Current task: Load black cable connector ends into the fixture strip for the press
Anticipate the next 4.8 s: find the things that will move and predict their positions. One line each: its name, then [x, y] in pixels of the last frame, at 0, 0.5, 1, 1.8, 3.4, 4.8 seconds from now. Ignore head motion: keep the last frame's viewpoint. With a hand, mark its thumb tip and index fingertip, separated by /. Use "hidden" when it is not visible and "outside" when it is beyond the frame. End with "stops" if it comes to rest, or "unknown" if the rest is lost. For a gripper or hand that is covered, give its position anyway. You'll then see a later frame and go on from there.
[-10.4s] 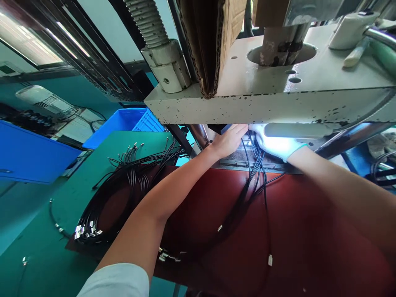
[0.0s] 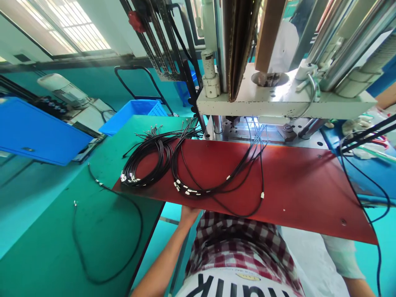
bundle of black cables with white labels: [195, 193] [195, 193] [185, 198] [181, 192] [263, 275] hidden

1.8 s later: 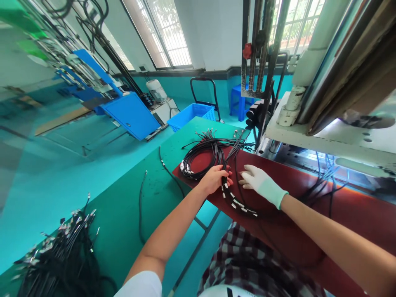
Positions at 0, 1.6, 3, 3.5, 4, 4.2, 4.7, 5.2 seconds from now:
bundle of black cables with white labels: [234, 200] outside hidden hidden outside outside outside [354, 289]
slotted metal fixture strip: hidden hidden hidden hidden hidden [305, 170] [279, 184] [292, 187]
left hand: [230, 176]/[231, 169] [382, 215]/[361, 192] [269, 197]/[261, 197] [200, 203]/[195, 206] [296, 183]/[301, 176] [313, 175]/[316, 166] [272, 183]/[265, 191] unknown
right hand: [244, 173]/[244, 166] outside unknown

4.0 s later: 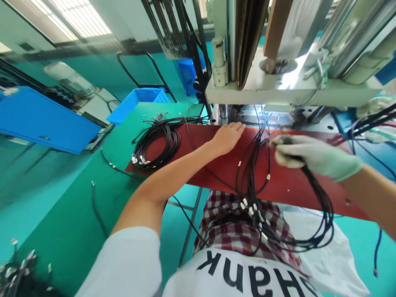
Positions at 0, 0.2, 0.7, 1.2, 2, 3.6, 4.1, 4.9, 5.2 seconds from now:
bundle of black cables with white labels: [267, 233] [268, 224] [266, 212] [264, 202] [262, 202] [264, 203] [264, 202] [262, 205] [260, 203]
slotted metal fixture strip: hidden [248, 125] [227, 141] [236, 140] [253, 138] [260, 134] [257, 133] [261, 128] [261, 126]
left hand: [239, 137]/[243, 129] [254, 127]/[255, 119] [218, 143]/[216, 152] unknown
right hand: [274, 146]/[271, 156] [263, 150]/[259, 154] [255, 165]/[254, 159] [250, 156]/[254, 168] [250, 161]/[254, 170] [258, 160]/[261, 166] [256, 157]/[258, 165] [264, 160]/[258, 157] [259, 164]/[258, 158]

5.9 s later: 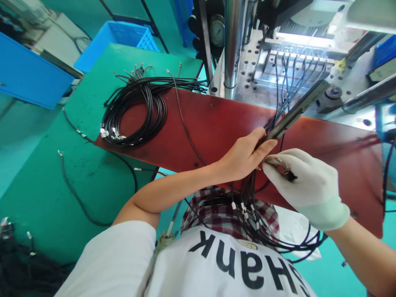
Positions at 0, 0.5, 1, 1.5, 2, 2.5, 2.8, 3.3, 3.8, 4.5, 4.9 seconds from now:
bundle of black cables with white labels: [260, 229] [262, 230] [267, 231] [269, 232] [270, 230] stops
slotted metal fixture strip: [290, 118] [293, 121] [292, 120] [292, 119] [294, 118] [291, 121] [294, 119] [288, 135] [283, 129] stops
left hand: [282, 144]/[264, 150] [283, 145]/[264, 152] [281, 146]/[264, 153] [279, 147]/[263, 152] [282, 146]/[265, 151] [281, 145]/[263, 151] [283, 143]/[266, 151] [283, 147]/[272, 156] [274, 143]/[262, 153] [277, 146]/[266, 154] [272, 146]/[261, 153]
right hand: [268, 166]/[271, 161] [270, 166]/[276, 167] [305, 158]/[284, 155] [286, 172]/[278, 167] [290, 164]/[279, 160] [294, 174]/[289, 154] [296, 171]/[289, 166] [276, 164]/[274, 169] [289, 155]/[281, 158] [279, 153]/[278, 163] [282, 153]/[276, 148]

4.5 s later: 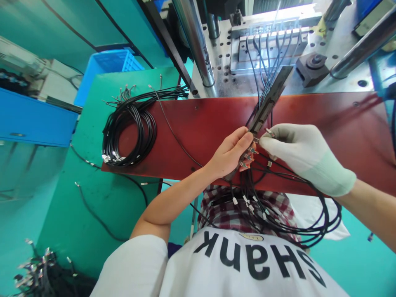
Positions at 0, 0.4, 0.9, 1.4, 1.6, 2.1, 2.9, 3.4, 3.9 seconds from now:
bundle of black cables with white labels: [265, 218] [265, 217] [263, 216] [263, 216] [263, 216] [270, 216] [266, 219] [275, 223] [275, 235]
slotted metal fixture strip: [261, 118] [259, 116] [258, 118] [264, 118] [267, 116] [264, 120] [255, 123] [260, 102] [261, 114]
single black cable: hidden hidden hidden hidden [318, 184] [320, 189] [330, 204] hidden hidden
left hand: [256, 134]/[251, 144] [252, 135]/[246, 144] [251, 136]/[244, 146] [255, 141]/[246, 148] [255, 138]/[248, 147] [255, 135]/[249, 145] [253, 132]/[246, 143] [248, 121]/[245, 129] [252, 129]/[247, 138]
right hand: [262, 141]/[265, 151] [264, 140]/[260, 136] [270, 138]/[275, 150] [264, 138]/[273, 151] [304, 111]/[278, 113] [303, 135]/[291, 133] [308, 149]/[306, 151] unknown

